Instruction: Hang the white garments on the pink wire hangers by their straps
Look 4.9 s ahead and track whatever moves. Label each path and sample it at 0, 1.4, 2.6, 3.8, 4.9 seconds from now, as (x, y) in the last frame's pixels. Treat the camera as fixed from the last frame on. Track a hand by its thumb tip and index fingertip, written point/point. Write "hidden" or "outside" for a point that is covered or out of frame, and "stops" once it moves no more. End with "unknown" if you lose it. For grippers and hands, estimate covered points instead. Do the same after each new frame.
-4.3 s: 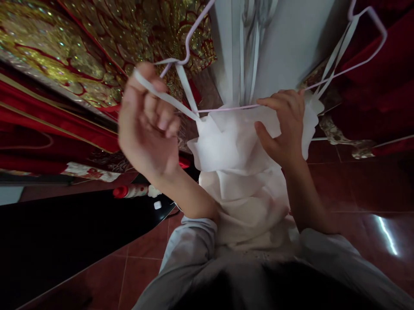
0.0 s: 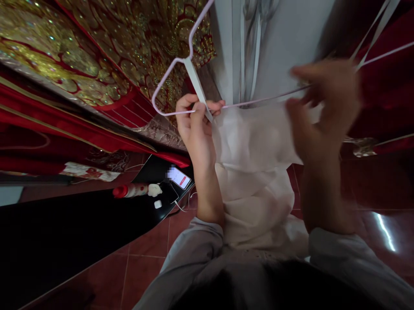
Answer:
left hand: (200, 102)/(198, 101) (202, 110)/(197, 108) (205, 103)/(199, 108) (174, 82)/(178, 90) (193, 105)/(197, 104)
right hand: (273, 103)/(276, 76) (313, 98)/(321, 77) (363, 75)/(360, 47) (271, 121)/(275, 98) unknown

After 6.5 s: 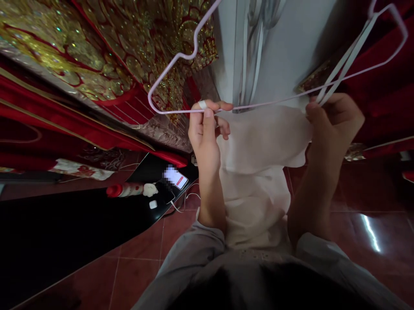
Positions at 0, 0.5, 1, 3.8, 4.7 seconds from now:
left hand: (208, 107)/(217, 112) (208, 106)/(216, 113) (214, 105)/(220, 112) (196, 95)/(188, 103) (197, 109)/(212, 117)
right hand: (310, 107)/(315, 101) (357, 70)/(383, 18) (335, 103)/(354, 75) (352, 62)/(378, 29) (268, 121)/(268, 105)

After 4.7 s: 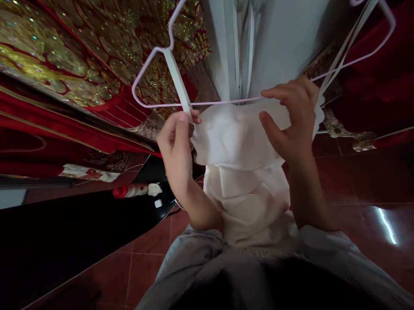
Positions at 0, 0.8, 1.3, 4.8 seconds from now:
left hand: (183, 109)/(201, 116) (179, 95)/(194, 107) (186, 99)/(196, 108) (184, 102)/(197, 110)
right hand: (262, 116)/(261, 99) (277, 115)/(281, 94) (305, 91)/(339, 69) unknown

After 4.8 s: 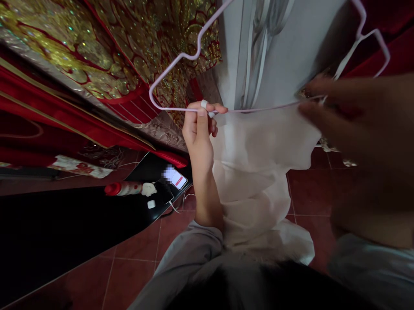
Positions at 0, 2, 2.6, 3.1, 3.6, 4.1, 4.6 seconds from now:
pink wire hanger: (272, 108) (265, 107) (276, 98) (277, 100) (279, 100) (277, 106) (276, 106)
white strappy garment: (256, 181) (247, 177) (254, 174) (257, 174) (256, 177) (251, 177) (251, 177)
left hand: (201, 104)/(213, 113) (170, 98)/(171, 97) (188, 97)/(204, 106) (185, 95)/(201, 107) (192, 99)/(207, 109) (206, 116)/(210, 116) (192, 102)/(212, 100)

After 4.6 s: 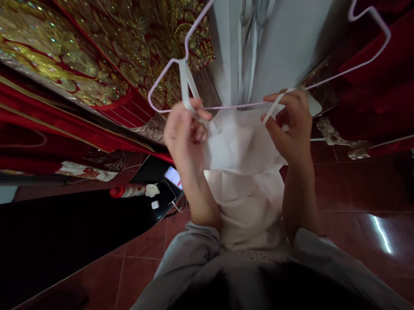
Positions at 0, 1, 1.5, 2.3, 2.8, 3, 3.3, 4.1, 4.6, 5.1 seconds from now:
pink wire hanger: (268, 102) (272, 98) (268, 97) (258, 105) (263, 105) (259, 106) (249, 103) (264, 98) (266, 97) (268, 97)
white strappy garment: (245, 177) (254, 176) (252, 173) (245, 175) (242, 174) (244, 174) (247, 175) (251, 175) stops
left hand: (178, 104)/(197, 101) (191, 102)/(200, 107) (184, 99)/(193, 104) (158, 120)/(150, 111) (187, 81)/(160, 68) (169, 78)/(135, 61) (186, 105)/(191, 104) (193, 102)/(196, 104) stops

